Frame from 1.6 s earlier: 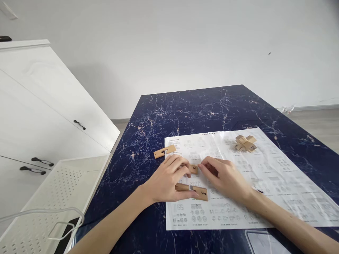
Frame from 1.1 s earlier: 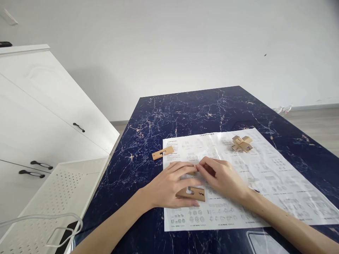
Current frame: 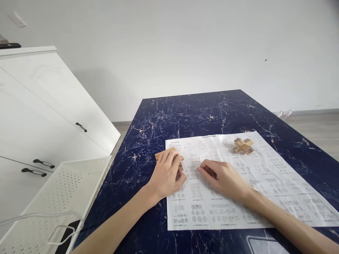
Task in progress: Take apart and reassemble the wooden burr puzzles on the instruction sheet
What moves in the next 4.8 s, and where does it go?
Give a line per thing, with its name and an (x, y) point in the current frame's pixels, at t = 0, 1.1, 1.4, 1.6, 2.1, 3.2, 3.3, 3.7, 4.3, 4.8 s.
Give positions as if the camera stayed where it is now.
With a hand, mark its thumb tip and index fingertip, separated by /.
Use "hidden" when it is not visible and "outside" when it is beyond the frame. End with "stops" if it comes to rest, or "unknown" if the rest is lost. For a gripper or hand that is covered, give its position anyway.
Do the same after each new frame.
slotted brown wooden slat: (163, 153) (171, 151) (173, 150) (173, 150) hidden (169, 150) stops
slotted brown wooden slat marked 2: (179, 167) (175, 156) (175, 156) (174, 155) (177, 154) (169, 155) stops
notched brown wooden slat marked 1: hidden (176, 163) (177, 163) (175, 162) (178, 160) (165, 161) stops
pale notched burr piece: (244, 147) (244, 147) (244, 147) (244, 147) hidden (204, 158) (199, 162) (195, 172) (196, 171) (191, 169)
left hand: (179, 171)/(184, 163) (184, 164)/(181, 151) (181, 160)/(180, 149) (179, 159)/(177, 144) (178, 161)/(181, 149) (191, 176)/(192, 165) (196, 181)/(192, 162) (206, 194)/(199, 165) (199, 188)/(198, 161) (198, 186)/(189, 156)
right hand: (201, 169)/(205, 177) (200, 169)/(204, 176) (203, 164)/(205, 171) (213, 151)/(212, 151) (232, 142)/(228, 134) (210, 160)/(201, 155) (207, 166)/(197, 159) (203, 179)/(196, 167) (204, 168)/(198, 170) (199, 172)/(196, 166)

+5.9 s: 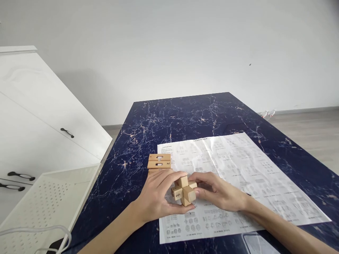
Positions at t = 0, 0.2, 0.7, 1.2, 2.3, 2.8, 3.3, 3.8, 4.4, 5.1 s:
pale notched burr piece: (185, 187) (185, 187) (187, 189) (185, 189) (186, 185) (186, 188) (188, 206) (188, 198) (188, 196) (178, 172)
pale burr piece marked G: hidden hidden hidden hidden (179, 178) (179, 179) (185, 194) (183, 186) (183, 183) (172, 165)
pale burr piece marked 3: (179, 193) (179, 193) (181, 196) (180, 195) (190, 177) (190, 178) (196, 196) (195, 186) (195, 185) hidden
left hand: (193, 208)/(186, 175) (194, 209)/(187, 175) (195, 209)/(190, 178) (197, 215)/(188, 178) (194, 197)/(187, 166) (197, 203)/(189, 169) (199, 235)/(193, 174) (196, 218)/(190, 170) (197, 219)/(193, 171) (173, 168)/(190, 170)
right hand: (191, 192)/(187, 192) (194, 186)/(195, 197) (193, 185)/(195, 196) (192, 191)/(190, 197) (190, 187)/(196, 195) (189, 190)/(193, 197) (197, 214)/(200, 225) (200, 193)/(197, 203) (200, 191)/(201, 204) (200, 175)/(201, 195)

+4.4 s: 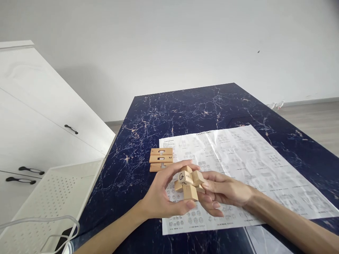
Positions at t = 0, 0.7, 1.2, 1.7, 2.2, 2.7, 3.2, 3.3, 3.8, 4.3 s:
pale notched burr piece: (189, 190) (179, 165) (180, 168) (182, 181) (189, 174) (188, 185) (189, 189) (189, 189) (188, 189) (187, 184)
pale burr piece marked G: (184, 177) (173, 159) hidden hidden hidden hidden hidden hidden hidden hidden
pale burr piece marked 3: (197, 179) hidden hidden hidden hidden (182, 185) (181, 191) (181, 190) (180, 191) (180, 185)
left hand: (198, 212)/(194, 165) (174, 162)/(192, 163) (173, 155)/(194, 174) (177, 162)/(196, 204) (196, 205)/(181, 159) (201, 206)/(189, 167) (205, 210)/(188, 168) (206, 211)/(188, 169) (204, 206)/(185, 168) (204, 205)/(186, 169)
right hand: (202, 184)/(203, 197) (202, 169)/(203, 188) (196, 172)/(193, 160) (192, 183)/(182, 174) (196, 174)/(188, 170) (196, 181)/(184, 177) (196, 181)/(182, 177) (197, 181)/(183, 177) (196, 181)/(185, 179) (196, 180)/(186, 178)

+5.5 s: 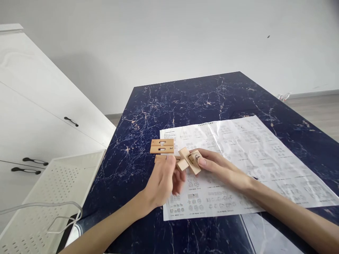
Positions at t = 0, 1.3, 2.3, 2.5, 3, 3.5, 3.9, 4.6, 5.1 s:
pale notched burr piece: (189, 161) (191, 174) (190, 172) (190, 172) (190, 171) (190, 171) (193, 180) (195, 177) (192, 169)
pale burr piece marked G: (197, 158) (200, 170) (196, 166) (196, 166) (197, 166) (198, 166) (201, 179) (200, 177) (198, 170)
pale burr piece marked 3: (183, 164) (184, 171) (183, 169) (182, 170) (182, 168) (180, 170) (184, 179) (186, 175) (184, 168)
left hand: (175, 155)/(184, 183) (202, 192)/(195, 161) (203, 191)/(195, 162) (203, 190)/(196, 162) (202, 191)/(197, 162) (204, 194)/(197, 160) (208, 203)/(202, 164) (201, 190)/(201, 161) (197, 181)/(197, 154)
right hand: (195, 159)/(189, 167) (201, 174)/(197, 171) (197, 173)/(196, 167) (197, 173)/(195, 166) (198, 176)/(197, 171) (202, 168)/(196, 167) (204, 173)/(182, 180) (195, 181)/(184, 176) (192, 171)/(184, 165)

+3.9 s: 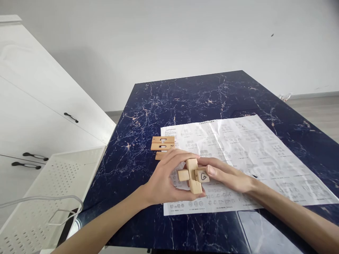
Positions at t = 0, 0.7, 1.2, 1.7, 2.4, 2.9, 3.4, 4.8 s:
pale notched burr piece: (194, 176) (195, 174) (193, 166) (193, 166) (183, 158) (177, 164) hidden hidden
pale burr piece marked G: (202, 176) (200, 174) (199, 167) (199, 166) (199, 150) (200, 147) (198, 150) (187, 147)
pale burr piece marked 3: (185, 175) (186, 171) (185, 164) (185, 164) (191, 154) (194, 154) (194, 158) (188, 154)
left hand: (207, 199)/(202, 160) (201, 187)/(201, 158) (197, 177)/(197, 151) (200, 180)/(196, 152) (193, 170)/(183, 151) (186, 164)/(179, 167) (187, 170)/(184, 159) (185, 159)/(175, 170)
right hand: (205, 169)/(182, 176) (195, 177)/(184, 172) (193, 168)/(185, 162) (192, 164)/(186, 163) (198, 151)/(192, 148) (201, 144)/(195, 150) (201, 145)/(196, 151) (192, 161)/(201, 169)

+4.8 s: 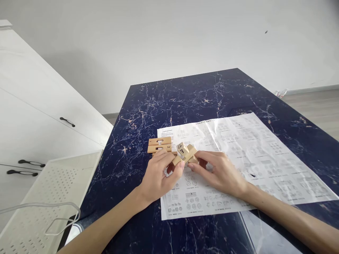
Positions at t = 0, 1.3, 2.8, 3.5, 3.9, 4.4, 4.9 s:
notched brown wooden slat marked 1: (158, 158) (158, 158) (167, 155) (163, 155) stops
pale burr piece marked G: (182, 150) (184, 155) (162, 168) stops
pale burr piece marked 3: (184, 157) (192, 193) (175, 179) (157, 176) stops
left hand: (181, 162)/(171, 174) (187, 198)/(178, 195) (163, 155)/(169, 152) (148, 134)/(147, 134) (150, 135)/(150, 137) stops
right hand: (189, 164)/(198, 171) (191, 159)/(199, 167) (183, 183)/(183, 179) (189, 175)/(184, 179) (190, 174)/(185, 179) (190, 174)/(187, 180) (190, 174)/(187, 181)

